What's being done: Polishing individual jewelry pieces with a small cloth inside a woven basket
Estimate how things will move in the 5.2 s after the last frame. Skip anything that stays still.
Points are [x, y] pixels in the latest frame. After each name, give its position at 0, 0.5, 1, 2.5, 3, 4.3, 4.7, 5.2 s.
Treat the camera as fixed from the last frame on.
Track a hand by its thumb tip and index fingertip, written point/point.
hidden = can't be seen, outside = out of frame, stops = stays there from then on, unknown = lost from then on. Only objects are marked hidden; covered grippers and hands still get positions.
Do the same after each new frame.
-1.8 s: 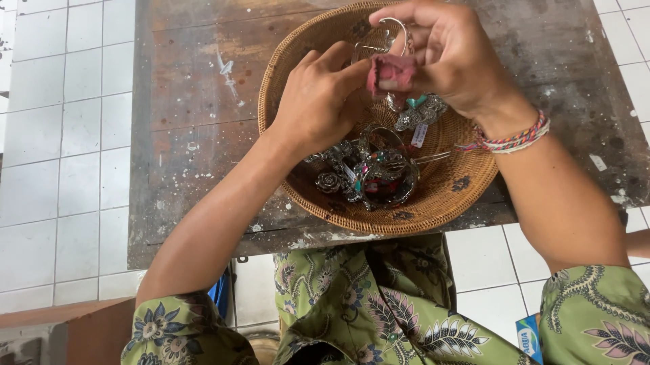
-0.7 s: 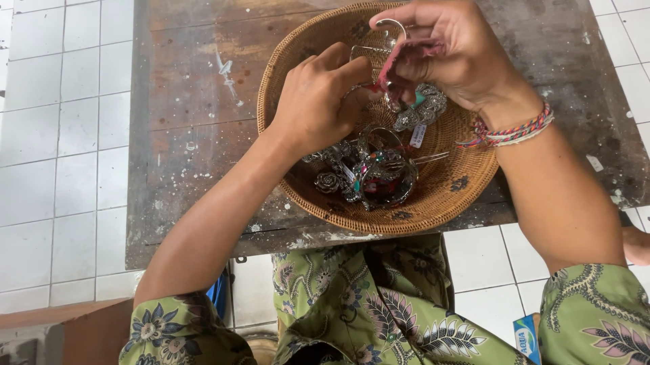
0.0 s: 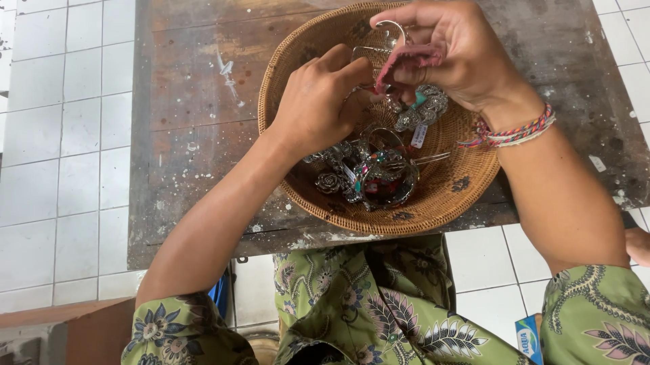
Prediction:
small dark pink polishing cloth: [403, 57] [402, 56] [406, 48] [406, 48] [405, 48] [410, 33] [411, 36] [407, 37]
left hand: [374, 92]/[363, 86] [371, 90]/[365, 82] [381, 86]/[365, 81] stops
right hand: [391, 80]/[374, 25] [391, 73]/[373, 24] [394, 61]/[373, 24] [393, 59]/[370, 23] [393, 59]/[371, 24] [413, 36]/[397, 28] [416, 35]/[399, 24] [411, 34]/[393, 17]

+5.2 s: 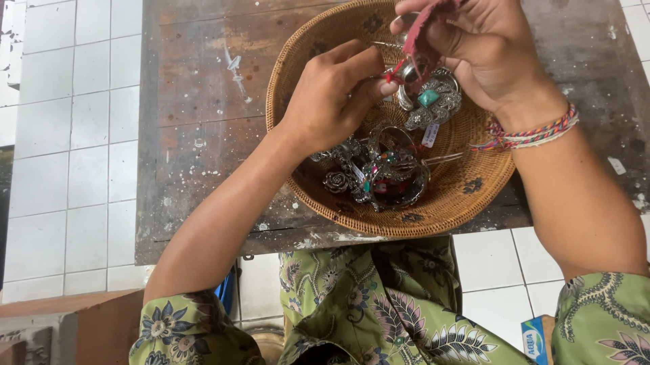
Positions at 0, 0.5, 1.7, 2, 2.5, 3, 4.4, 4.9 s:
small dark pink polishing cloth: [421, 32] [425, 35] [441, 22] [444, 25] [445, 40] [428, 72] [447, 43] [448, 55]
silver cuff bracelet with black stone: [407, 59] [410, 63] [410, 58] [398, 35] [403, 61] [399, 84] [401, 79] [397, 93]
left hand: [395, 82]/[368, 86] [398, 84]/[370, 90] [389, 75]/[373, 89] [384, 58]/[366, 74] [379, 77]/[367, 93] [390, 94]/[366, 107] [378, 73]/[367, 98] [373, 72]/[372, 89]
right hand: [426, 29]/[406, 11] [427, 38]/[407, 10] [437, 18]/[429, 10] [437, 26]/[450, 10] [426, 56]/[420, 19] [416, 91]/[423, 60] [423, 36]/[422, 46] [440, 59]/[435, 53]

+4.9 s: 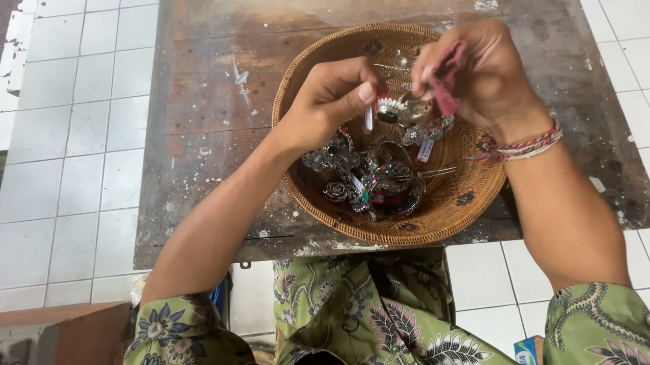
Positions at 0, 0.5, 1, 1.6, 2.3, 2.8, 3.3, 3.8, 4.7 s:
small dark pink polishing cloth: [445, 77] [453, 67] [451, 66] [423, 74] [430, 65] [405, 99] [419, 77] [418, 75] [397, 87]
silver cuff bracelet with black stone: [398, 108] [397, 103] [396, 101] [390, 82] [402, 79] [394, 92] [401, 100] [385, 63] [384, 79]
left hand: [377, 90]/[376, 104] [372, 82]/[371, 101] [372, 81]/[370, 100] [377, 71]/[373, 85] [388, 86]/[390, 72] [395, 99]/[371, 114] [390, 89]/[375, 107] [367, 58]/[370, 80] [393, 89]/[381, 111]
right hand: [438, 80]/[433, 75] [439, 74]/[437, 67] [446, 68]/[434, 67] [402, 87]/[403, 77] [410, 81]/[412, 81] [394, 108]/[397, 104] [407, 88]/[407, 92] [404, 64]/[413, 70] [385, 107]/[394, 74]

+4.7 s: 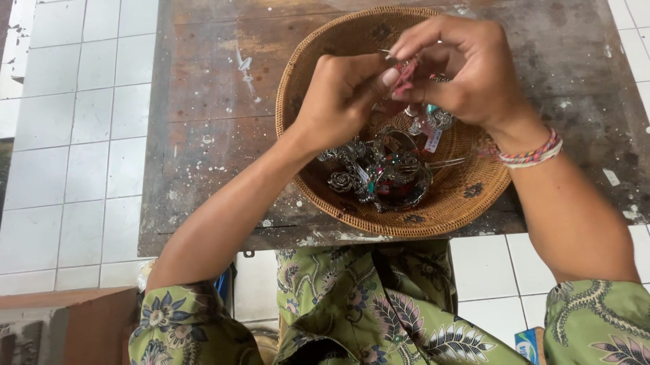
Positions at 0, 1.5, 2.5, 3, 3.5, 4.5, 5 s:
small dark pink polishing cloth: [406, 76] [418, 75] [427, 62] [409, 79] [403, 77] [414, 71] [410, 43]
silver cuff bracelet with black stone: [393, 67] [389, 44] [405, 71] [384, 87] [387, 81] [393, 68] [421, 62]
left hand: [402, 78]/[389, 100] [400, 69]/[402, 65] [408, 99]/[409, 84] [401, 103]/[402, 104] [396, 104]/[397, 99] [398, 86]/[398, 73] [410, 93]/[413, 78]
right hand: [393, 97]/[404, 62] [398, 84]/[401, 75] [429, 51]/[431, 34] [406, 84]/[412, 78] [393, 107]/[407, 84] [414, 60]/[436, 32] [406, 56]/[432, 27]

